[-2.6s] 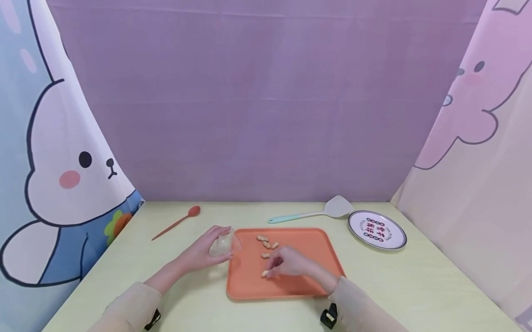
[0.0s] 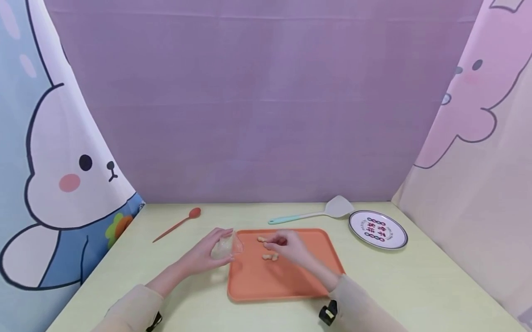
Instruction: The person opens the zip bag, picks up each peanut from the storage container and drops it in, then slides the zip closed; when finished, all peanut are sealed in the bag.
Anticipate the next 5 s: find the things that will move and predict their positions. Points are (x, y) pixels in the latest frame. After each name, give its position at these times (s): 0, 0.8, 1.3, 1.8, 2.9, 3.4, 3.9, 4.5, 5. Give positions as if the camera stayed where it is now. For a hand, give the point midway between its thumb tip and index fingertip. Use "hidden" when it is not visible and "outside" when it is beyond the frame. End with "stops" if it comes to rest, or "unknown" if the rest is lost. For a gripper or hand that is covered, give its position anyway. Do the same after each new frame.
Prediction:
peanut in shell: hidden (288, 255) (288, 261) (289, 263) (287, 253) (273, 243) (252, 240) (235, 248) hidden
right hand: (264, 246) (285, 253) (286, 263) (287, 264) (286, 255) (273, 247) (249, 243) (235, 248) (239, 245)

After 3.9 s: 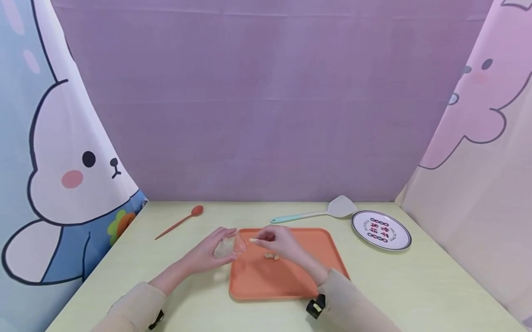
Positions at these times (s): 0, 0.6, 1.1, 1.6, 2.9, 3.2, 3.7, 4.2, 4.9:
peanut in shell: (254, 240) (237, 247) hidden hidden hidden hidden hidden hidden hidden
peanut in shell: (277, 256) (277, 256) (277, 256) (277, 256) (277, 259) (276, 264) (278, 268) (278, 269) (275, 253)
right hand: (251, 242) (237, 247) (241, 244) (259, 243) (275, 261) (276, 265) (277, 268) (280, 270) (276, 256)

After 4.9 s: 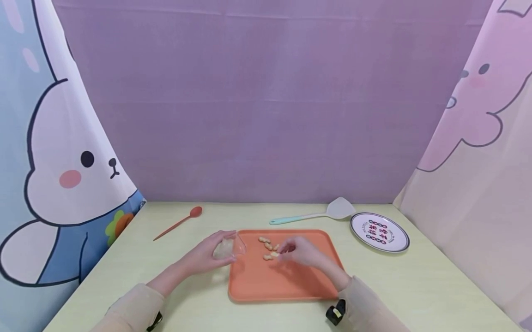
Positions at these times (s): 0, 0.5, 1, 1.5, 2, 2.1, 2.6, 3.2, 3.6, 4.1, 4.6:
peanut in shell: (274, 255) (262, 244) (242, 244) hidden hidden hidden hidden hidden hidden hidden hidden
peanut in shell: (267, 257) (267, 257) (267, 257) (267, 257) (267, 257) (267, 257) (267, 257) (269, 262) (271, 264) stops
right hand: (276, 257) (261, 247) (241, 247) (237, 247) (249, 244) (253, 245) (263, 253) (264, 260) (269, 264) (269, 268) (271, 269)

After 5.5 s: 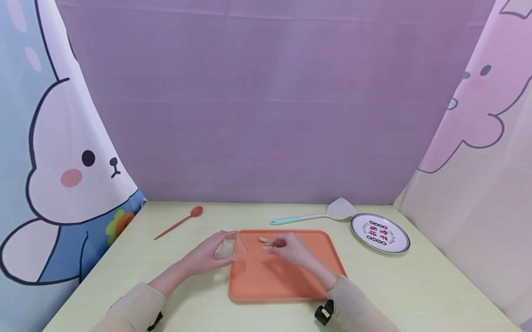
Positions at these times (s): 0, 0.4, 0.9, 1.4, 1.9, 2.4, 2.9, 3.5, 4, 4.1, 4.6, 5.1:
peanut in shell: (268, 248) (254, 243) (239, 245) hidden hidden hidden hidden hidden hidden hidden hidden hidden
right hand: (264, 250) (252, 245) (238, 245) (240, 244) (254, 237) (266, 231) (273, 238) (275, 248) stops

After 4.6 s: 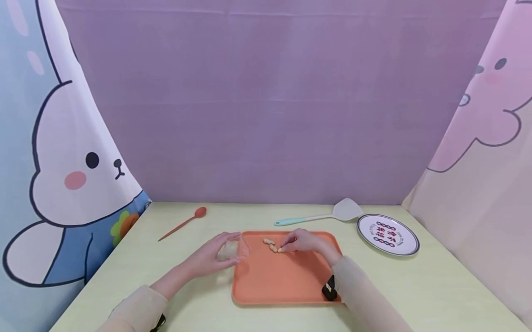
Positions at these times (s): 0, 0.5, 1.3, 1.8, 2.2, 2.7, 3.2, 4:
peanut in shell: (281, 250) (282, 250) (283, 248) (277, 241) (262, 240) (246, 244) hidden hidden
right hand: (280, 250) (281, 251) (283, 251) (277, 243) (261, 243) (245, 246) (241, 244) (260, 236)

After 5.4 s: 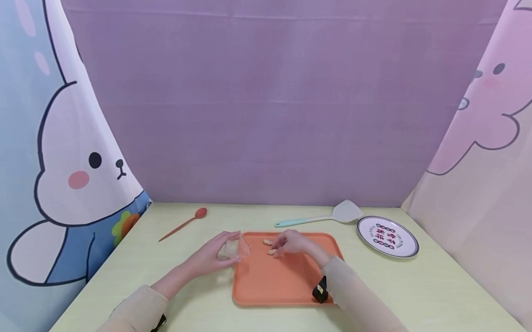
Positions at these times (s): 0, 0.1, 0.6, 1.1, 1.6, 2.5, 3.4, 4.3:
peanut in shell: (272, 252) (272, 252) (273, 253) (274, 249) (272, 241) (243, 243) hidden hidden
right hand: (271, 253) (271, 253) (273, 255) (273, 250) (270, 242) (242, 246) (255, 235) (264, 242)

